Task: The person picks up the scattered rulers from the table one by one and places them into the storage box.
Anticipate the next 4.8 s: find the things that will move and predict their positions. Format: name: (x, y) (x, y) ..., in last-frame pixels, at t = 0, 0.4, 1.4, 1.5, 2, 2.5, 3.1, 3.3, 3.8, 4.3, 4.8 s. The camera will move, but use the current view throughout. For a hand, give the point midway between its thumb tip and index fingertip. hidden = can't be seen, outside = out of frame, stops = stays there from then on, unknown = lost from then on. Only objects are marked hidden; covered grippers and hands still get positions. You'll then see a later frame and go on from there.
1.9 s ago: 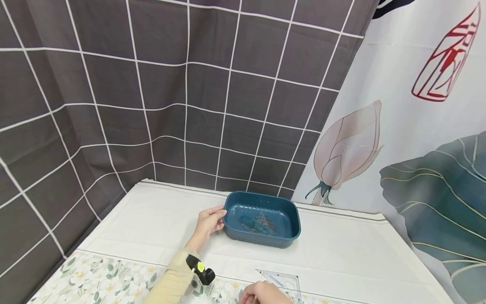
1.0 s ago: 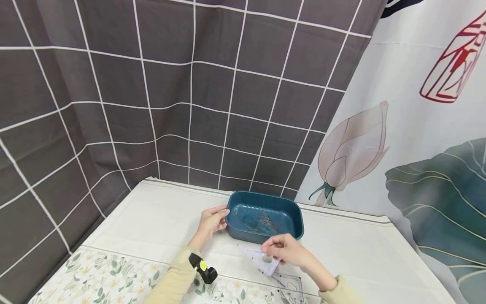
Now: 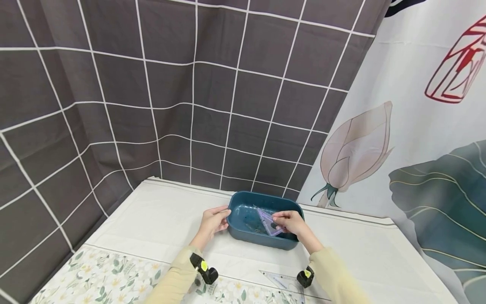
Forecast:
long clear triangle ruler: (289, 284) (289, 284) (289, 284) (289, 284) (289, 284) (289, 284) (289, 284) (287, 284) (286, 284) (287, 283) (290, 261)
right hand: (276, 220) (276, 227) (277, 224) (277, 222) (280, 228) (280, 261) (288, 286) (288, 287) (291, 290) (292, 288) (294, 259)

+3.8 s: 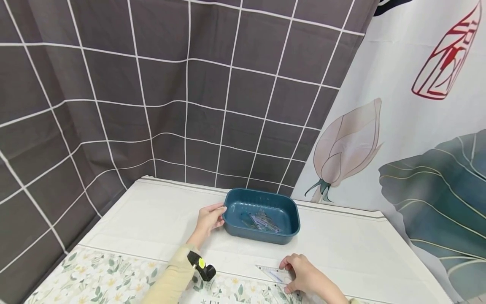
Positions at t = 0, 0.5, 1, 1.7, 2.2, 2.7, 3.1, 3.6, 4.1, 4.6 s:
long clear triangle ruler: (282, 278) (282, 276) (285, 255) (277, 224) (271, 221) (265, 223) (264, 223) (264, 223) (264, 224) (267, 225)
right hand: (287, 283) (287, 281) (289, 253) (282, 217) (275, 213) (273, 222) (273, 224) (272, 221) (272, 219) (281, 229)

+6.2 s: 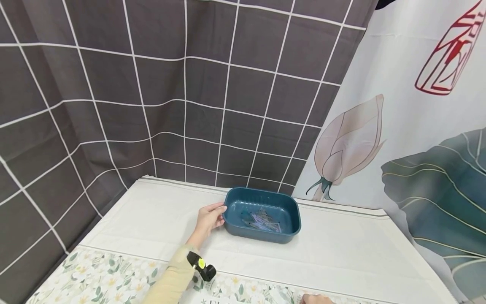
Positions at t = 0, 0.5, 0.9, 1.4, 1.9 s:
clear straight ruler: (291, 296) (293, 297) (286, 275) (284, 243) hidden

